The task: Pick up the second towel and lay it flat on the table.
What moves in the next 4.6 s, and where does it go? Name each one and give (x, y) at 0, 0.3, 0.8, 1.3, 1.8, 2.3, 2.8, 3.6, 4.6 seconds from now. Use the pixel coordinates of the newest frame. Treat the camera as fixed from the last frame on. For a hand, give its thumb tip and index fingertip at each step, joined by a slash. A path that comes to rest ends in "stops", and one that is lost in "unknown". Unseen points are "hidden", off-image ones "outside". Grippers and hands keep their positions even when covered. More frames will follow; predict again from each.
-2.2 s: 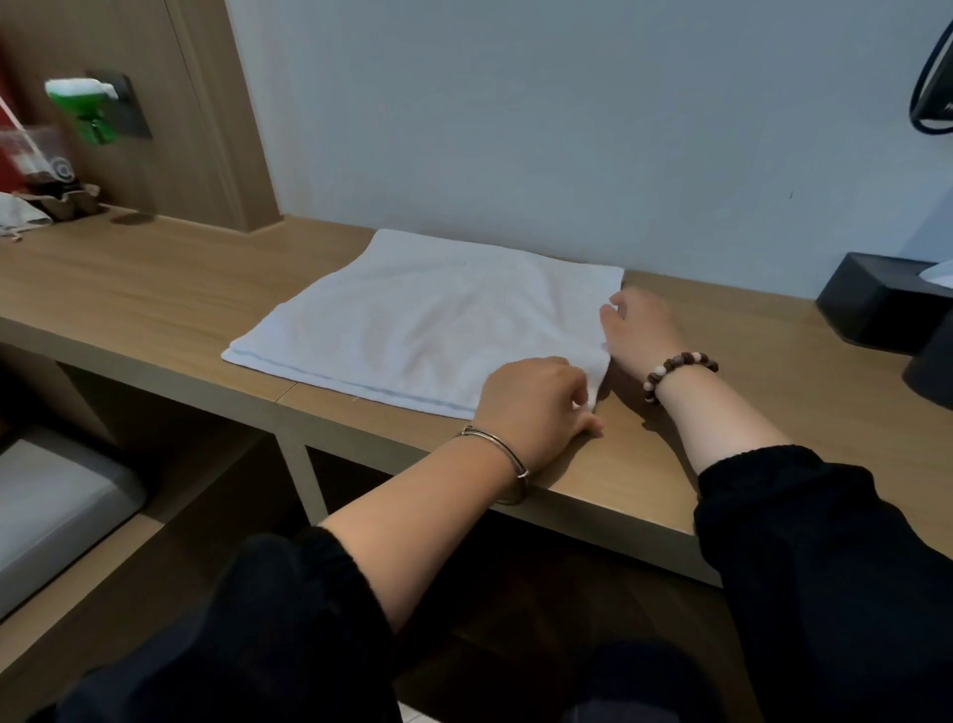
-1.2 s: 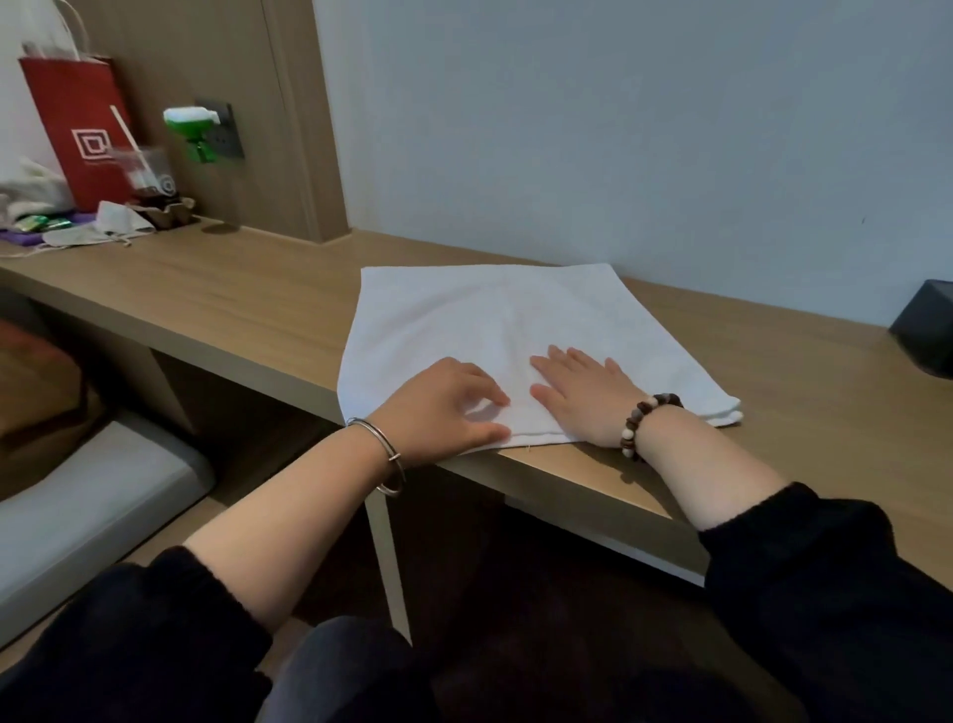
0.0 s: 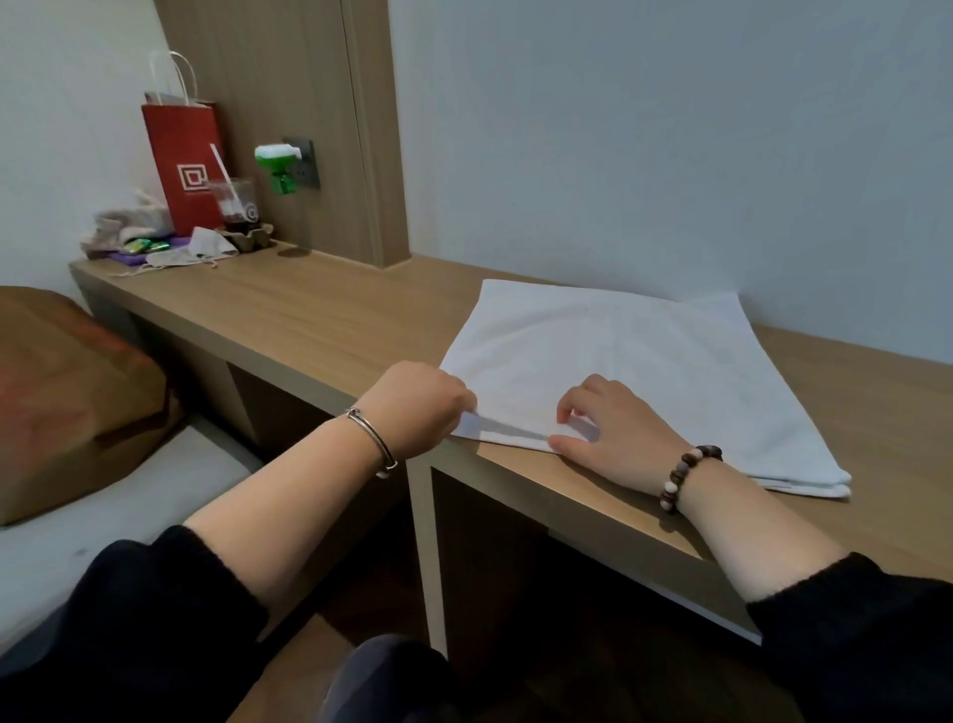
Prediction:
left hand: (454, 399)/(471, 402) (425, 437)/(433, 437) (447, 416)/(445, 428) (444, 420)/(448, 425) (431, 416)/(436, 423) (439, 448)/(429, 440) (433, 441)/(430, 438) (524, 432)/(511, 426) (578, 451)/(571, 447)
right hand: (543, 432)/(552, 418) (546, 429)/(553, 418) (610, 432)/(588, 444) (609, 416)/(602, 427) (577, 458)/(592, 462) (589, 446)/(589, 457) (590, 448)/(592, 464) (578, 453)/(588, 466) (674, 486)/(673, 497)

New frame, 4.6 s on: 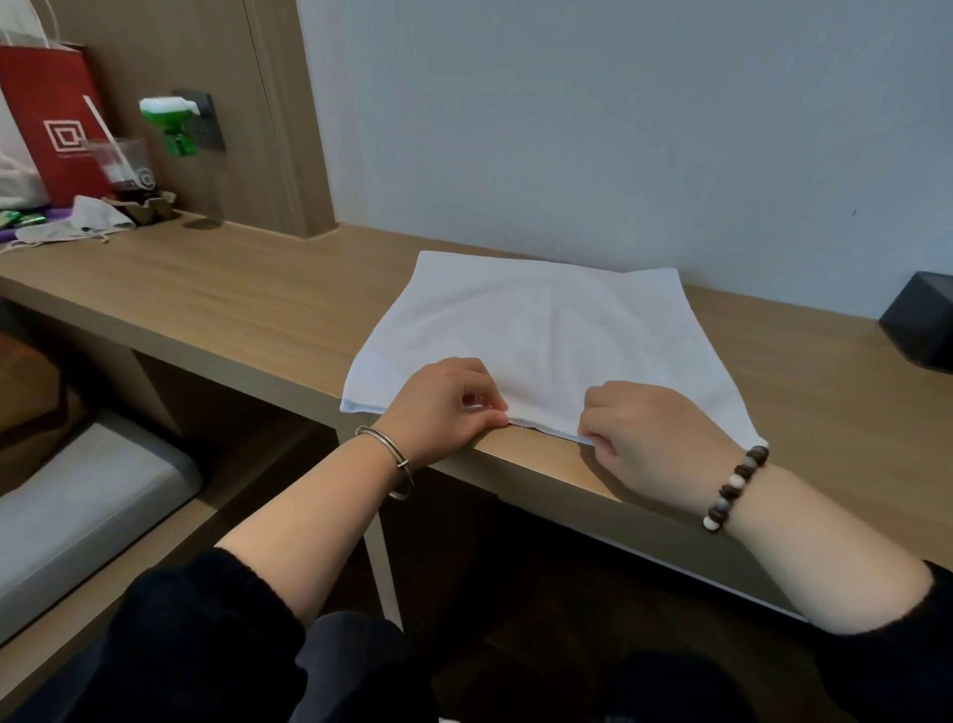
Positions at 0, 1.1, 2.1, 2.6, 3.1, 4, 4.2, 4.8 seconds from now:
white towel: (548, 337) (527, 323) (535, 325) (538, 342) (546, 351) (549, 385) (549, 385) (538, 377)
left hand: (509, 412)/(503, 409) (568, 379)/(562, 326) (560, 381)/(555, 325) (591, 409)/(582, 358) (563, 381)/(552, 345) (530, 294)/(517, 275) (487, 286)/(470, 271) (481, 322)/(492, 317)
right hand: (600, 438)/(598, 448) (672, 392)/(646, 398) (723, 418)/(710, 425) (692, 361)/(670, 357) (646, 405)/(656, 383) (600, 300)/(622, 285) (630, 297)/(652, 284) (516, 359)/(553, 361)

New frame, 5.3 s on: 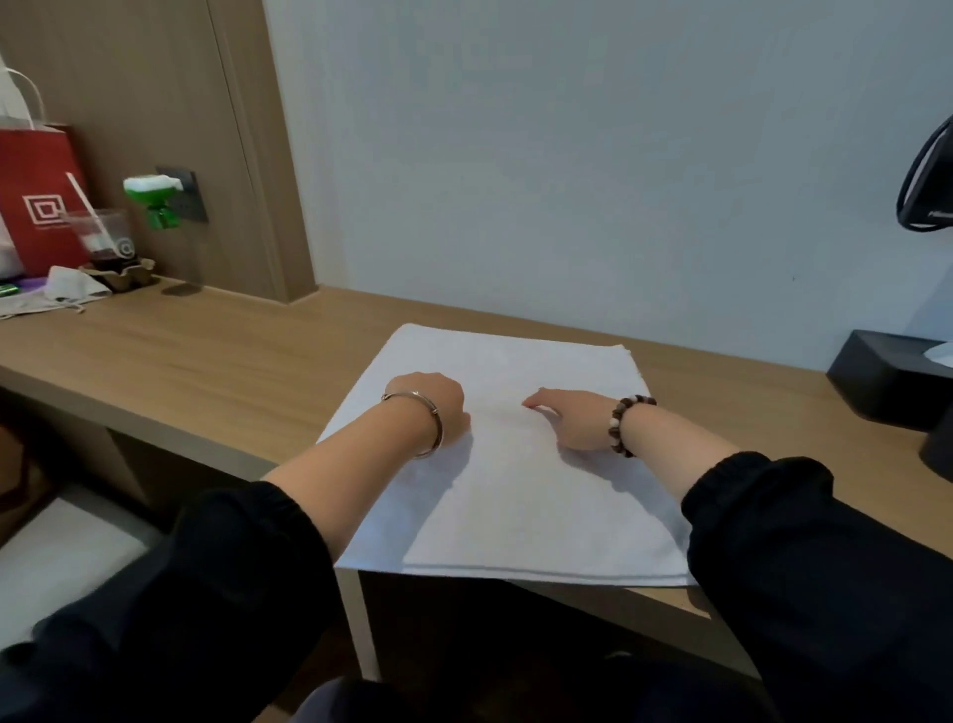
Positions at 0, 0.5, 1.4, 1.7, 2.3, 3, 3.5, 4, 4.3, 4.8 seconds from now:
white towel: (509, 440) (512, 457) (513, 360) (521, 391) (520, 397) (522, 401) (541, 404) stops
left hand: (459, 400)/(439, 410) (418, 354)/(409, 347) (386, 256)/(379, 259) (373, 359)/(382, 357) (376, 411)/(386, 412) (367, 417)/(388, 408) (362, 418)/(379, 400) (364, 423)/(373, 407) (360, 430)/(378, 420) (335, 457)/(370, 442)
right hand: (557, 420)/(526, 401) (586, 351)/(587, 343) (653, 245)/(646, 249) (688, 335)/(681, 331) (677, 405)/(666, 405) (681, 422)/(676, 433) (452, 424)/(460, 410) (419, 431)/(420, 425) (405, 430)/(401, 426) (376, 424)/(375, 423)

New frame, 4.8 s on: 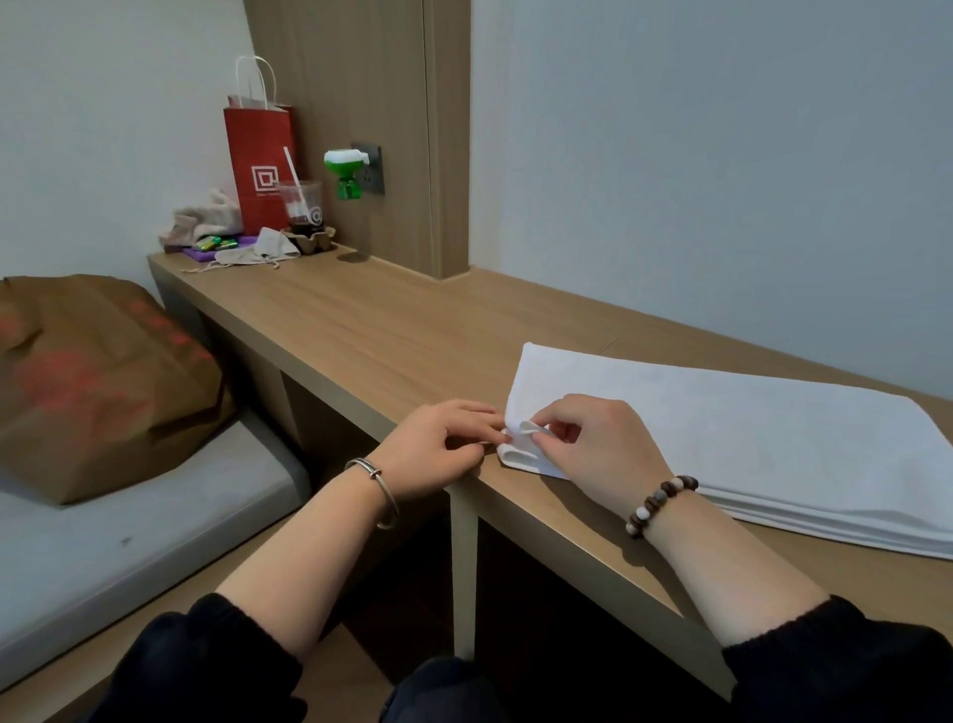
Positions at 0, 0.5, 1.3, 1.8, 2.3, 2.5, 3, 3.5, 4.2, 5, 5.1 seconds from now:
white towel: (727, 444) (710, 441) (728, 450) (726, 443) (719, 435) (716, 434) (720, 437) (722, 437) (678, 427) (626, 408) (627, 408)
left hand: (477, 446)/(516, 438) (467, 449)/(511, 427) (522, 451)/(532, 436) (561, 445)/(531, 455) (640, 471)/(656, 444) (641, 469)/(657, 442) (641, 472)/(655, 448) (617, 464)/(610, 482) (568, 443)/(551, 461) (648, 433)/(648, 398) (647, 434)/(648, 399)
right hand: (528, 421)/(525, 418) (518, 431)/(522, 431) (565, 442)/(553, 442) (676, 474)/(667, 479) (723, 482)/(709, 475) (724, 473)/(711, 476) (729, 482)/(723, 500) (724, 483)/(721, 496) (738, 493)/(719, 485) (826, 501)/(816, 498) (831, 497)/(816, 502)

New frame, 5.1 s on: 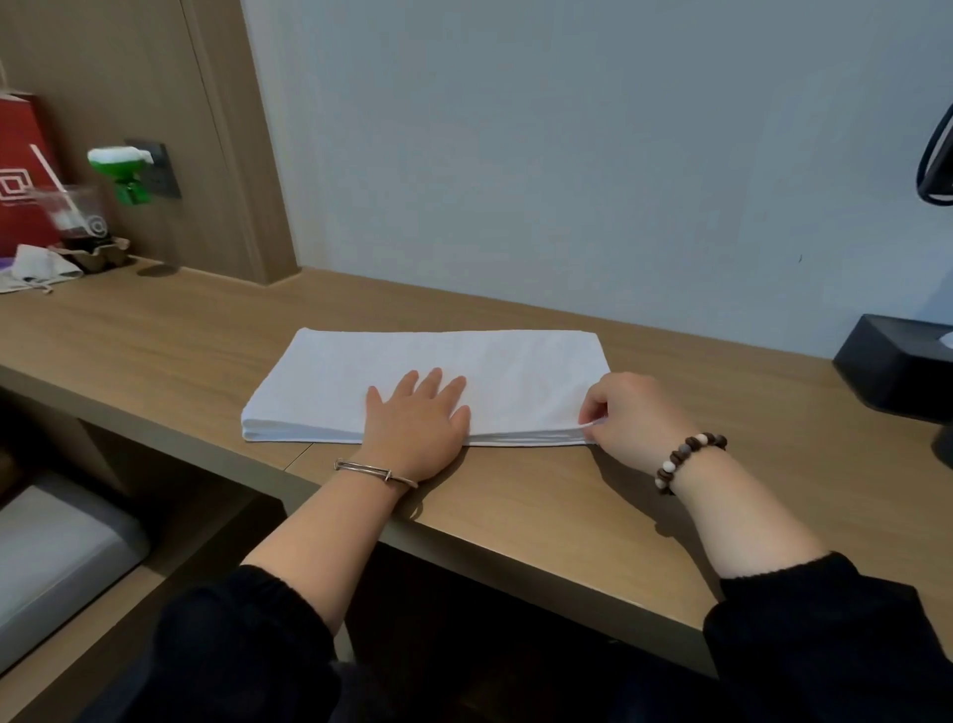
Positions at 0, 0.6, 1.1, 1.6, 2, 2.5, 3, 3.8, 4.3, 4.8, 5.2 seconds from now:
white towel: (439, 382) (438, 383) (436, 382) (437, 383) (437, 382) (436, 383) (441, 383) (445, 403) stops
left hand: (459, 401)/(461, 370) (485, 404)/(484, 381) (486, 420)/(487, 431) (479, 419)/(484, 429) (479, 431)/(484, 430) (454, 436)/(446, 440) (347, 429)/(345, 447) (387, 382)/(374, 356) (308, 390)/(292, 364) (311, 390)/(292, 363) (317, 386)/(307, 343)
right hand: (593, 421)/(583, 427) (601, 413)/(568, 419) (600, 416)/(581, 426) (598, 412)/(592, 414) (598, 413)/(589, 411) (599, 418)/(584, 418) (604, 417)/(597, 414) (513, 371)/(530, 349) (564, 366)/(578, 343) (548, 367)/(569, 345) (555, 369)/(553, 326)

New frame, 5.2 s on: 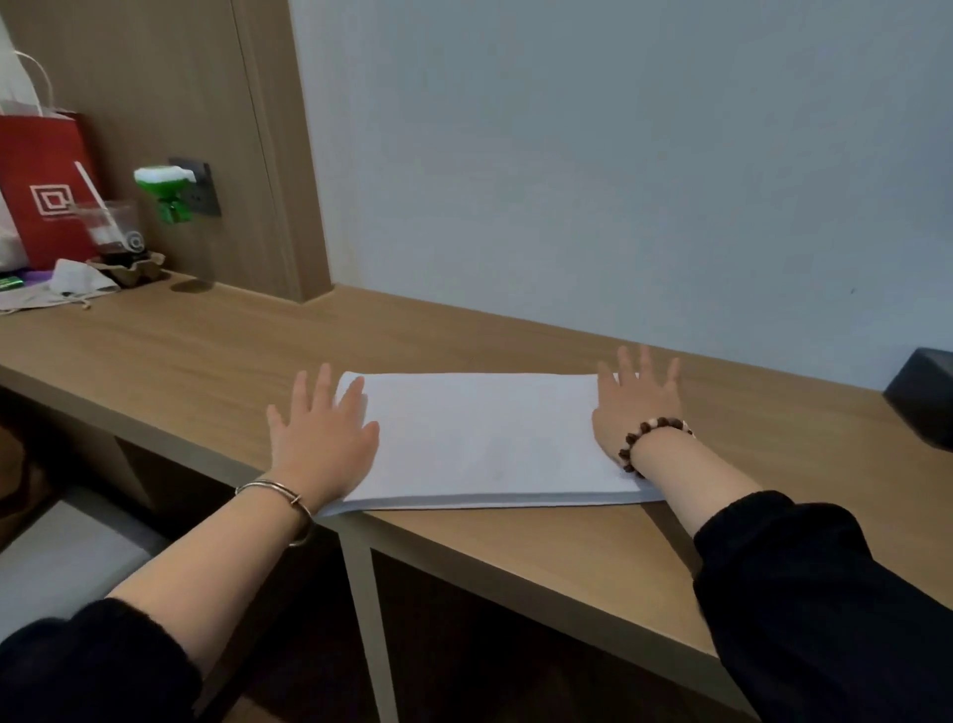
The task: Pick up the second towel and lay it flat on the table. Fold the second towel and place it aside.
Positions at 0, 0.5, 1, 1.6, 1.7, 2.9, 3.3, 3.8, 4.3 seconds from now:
white towel: (485, 437) (485, 459) (366, 373) outside outside hidden hidden hidden hidden
left hand: (370, 414)/(359, 369) (415, 408)/(409, 387) (229, 333)/(218, 323) unknown
right hand: (608, 399)/(603, 355) (516, 400)/(518, 385) (395, 308)/(425, 302) outside outside unknown

